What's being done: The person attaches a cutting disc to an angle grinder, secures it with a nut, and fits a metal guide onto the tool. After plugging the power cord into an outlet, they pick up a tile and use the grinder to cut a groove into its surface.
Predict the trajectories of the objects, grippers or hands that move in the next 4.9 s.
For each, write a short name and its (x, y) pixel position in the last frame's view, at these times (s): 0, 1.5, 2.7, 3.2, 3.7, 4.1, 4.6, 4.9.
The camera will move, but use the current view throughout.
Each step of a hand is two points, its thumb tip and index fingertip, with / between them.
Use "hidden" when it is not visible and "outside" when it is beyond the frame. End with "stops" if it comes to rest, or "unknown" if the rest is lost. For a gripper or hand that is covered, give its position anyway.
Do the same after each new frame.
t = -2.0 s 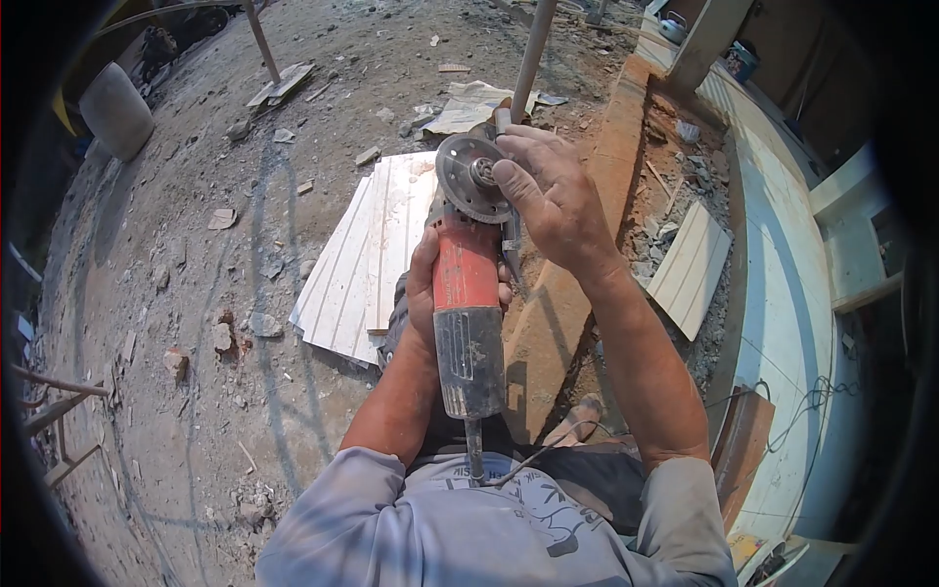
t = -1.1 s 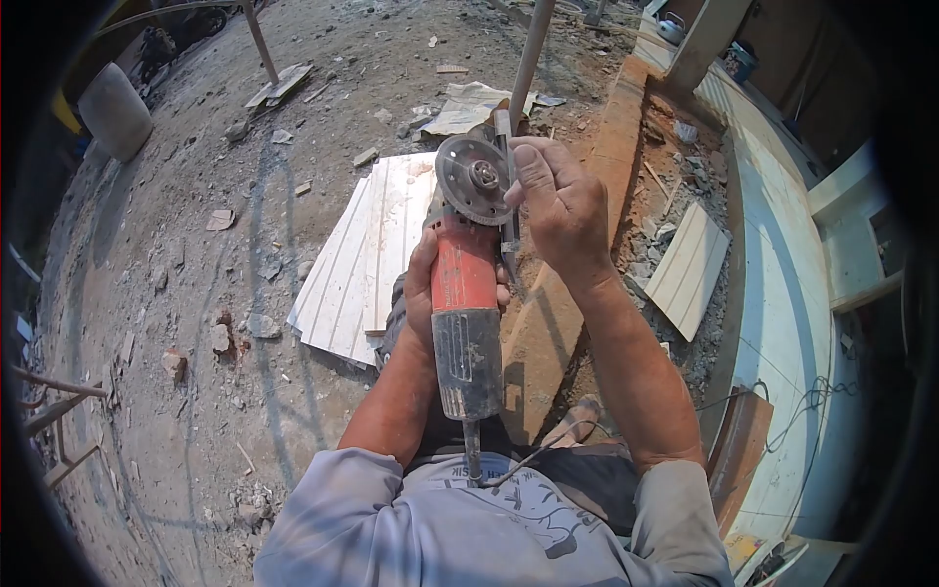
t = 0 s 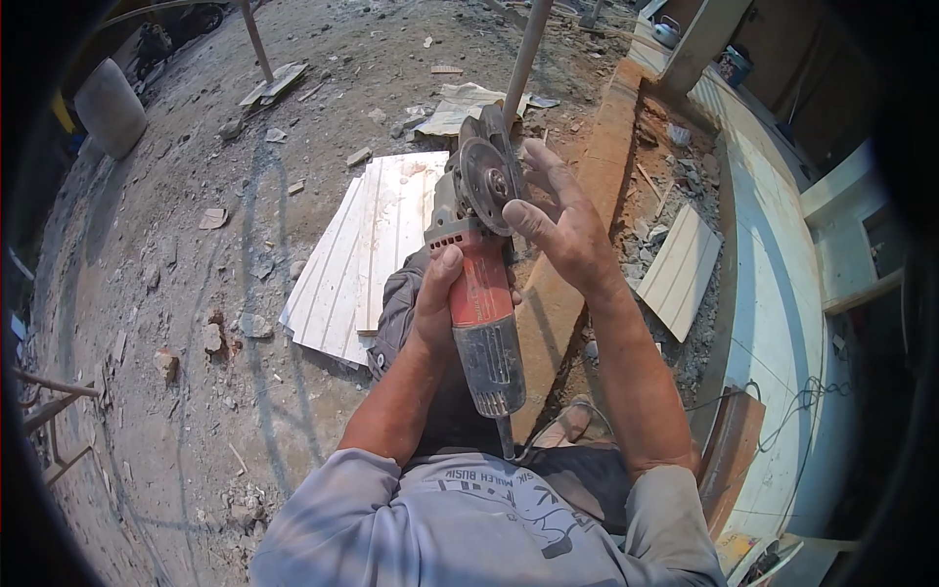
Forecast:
left hand: (448, 246)/(495, 235) (501, 271)/(464, 206) (496, 281)/(469, 204) unknown
right hand: (503, 214)/(532, 149) (503, 268)/(550, 149) (500, 264)/(529, 149) (491, 240)/(535, 143) (503, 238)/(543, 146) (502, 251)/(550, 143) (496, 254)/(543, 143) (491, 260)/(532, 147)

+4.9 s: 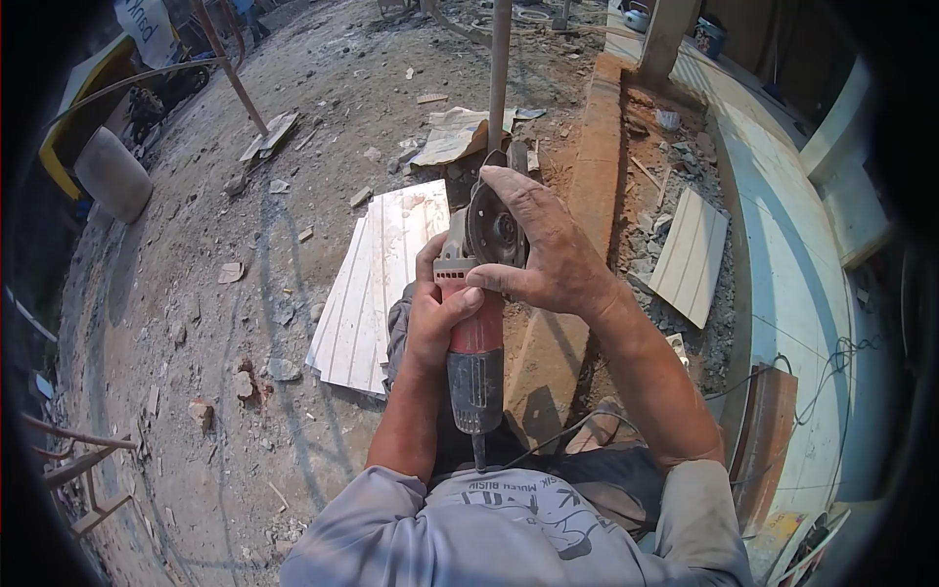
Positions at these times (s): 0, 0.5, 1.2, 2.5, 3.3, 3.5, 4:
red angle grinder with disc and metal guide: (475, 305) (473, 302) (490, 293) (549, 293) (583, 299) (580, 308) (649, 334)
left hand: (475, 293)/(452, 235) (474, 292)/(449, 237) (512, 301)/(467, 240) (567, 314)/(533, 252) (585, 292)/(537, 236) (611, 307)/(549, 250) (658, 358)/(633, 275)
right hand: (473, 282)/(491, 169) (457, 259)/(523, 181) (502, 209)/(552, 183) (601, 213)/(574, 212) (594, 319)/(647, 294) (561, 388)/(593, 358) (601, 366)/(630, 337)

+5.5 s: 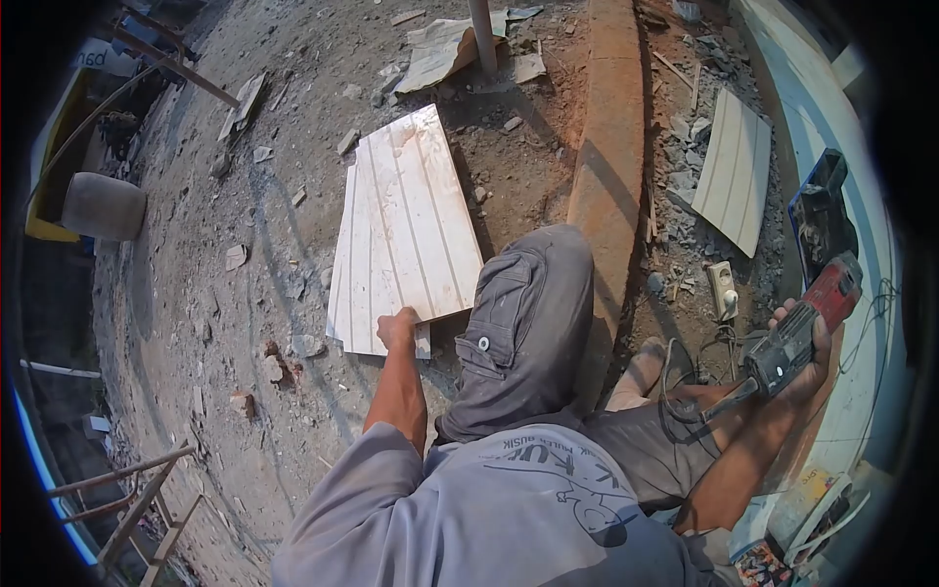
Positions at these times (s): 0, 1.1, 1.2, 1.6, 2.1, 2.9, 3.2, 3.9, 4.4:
red angle grinder with disc and metal guide: (822, 305) (814, 308) (814, 306) (812, 303) (812, 312) (817, 324) (831, 333) (839, 339) (834, 346)
cream striped ceramic tile: (418, 217) (440, 217) (441, 217) (435, 218) (430, 216) (432, 175) (524, 105) (597, 190) (598, 194)
left hand: (409, 310)/(393, 321) (445, 304)/(449, 315) (440, 301)/(448, 313) (419, 288)/(428, 304) (394, 263)/(408, 275) (381, 221)/(398, 231) (455, 122)/(461, 142) (544, 202)/(538, 226) (549, 220)/(542, 229)
right hand: (820, 322)/(802, 300) (815, 326)/(799, 306) (813, 328)/(797, 307) (810, 323)/(790, 305) (809, 331)/(788, 317) (811, 335)/(796, 320) (826, 348)/(805, 327) (836, 357)/(817, 335) (829, 363)/(811, 342)

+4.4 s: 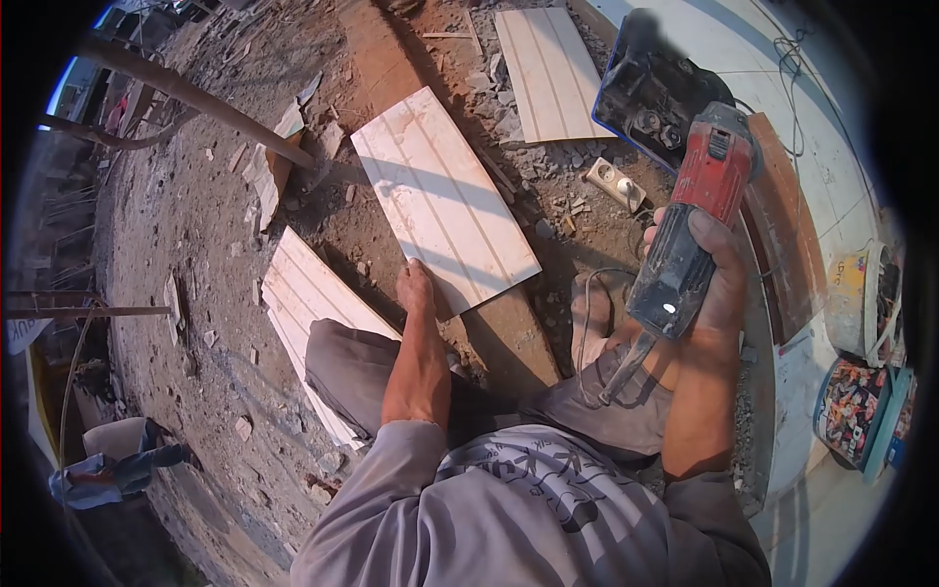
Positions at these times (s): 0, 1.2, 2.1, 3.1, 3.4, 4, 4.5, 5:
red angle grinder with disc and metal guide: (707, 183) (631, 177) (501, 242) (504, 297) (475, 277) (433, 264) (307, 257) (309, 251)
grinder power cord with plug: (609, 274) (609, 274) (609, 274) (609, 274) (609, 274) (609, 274) (689, 251) (776, 235)
left hand: (410, 259)/(417, 266) (418, 241)/(420, 248) (514, 266)/(522, 246) (334, 240)/(320, 225) (315, 256)/(288, 250) (423, 282)/(454, 248) (303, 263)/(327, 238) (306, 257)/(325, 244)
right hand: (706, 214)/(678, 201) (626, 211)/(616, 198) (484, 308)/(532, 246) (489, 342)/(529, 294) (466, 323)/(503, 278) (462, 387)/(478, 320) (680, 258)/(678, 245) (762, 220)/(766, 220)

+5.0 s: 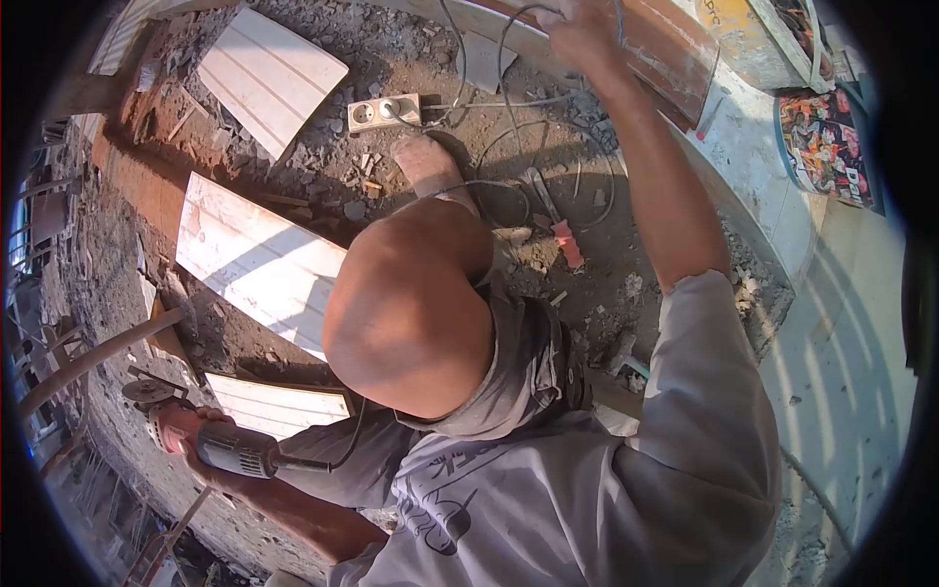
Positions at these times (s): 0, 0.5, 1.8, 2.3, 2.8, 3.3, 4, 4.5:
red angle grinder with disc and metal guide: (183, 430) (199, 411) (181, 381) (181, 382) (183, 388) (181, 383) (177, 365) (188, 330)
grinder power cord with plug: (540, 18) hidden (355, 103) (347, 120) (349, 122) (351, 120) (345, 125) (286, 180)
white power strip: (384, 113) (384, 113) (371, 117) (363, 124) (363, 128) (365, 127) (354, 133) (300, 180)
left hand: (181, 440)/(191, 410) (191, 420)/(206, 387) (174, 386)/(190, 369) (176, 385)/(191, 368) (177, 392)/(191, 373) (175, 385)/(190, 369) (175, 363)/(191, 349) (186, 331)/(195, 321)

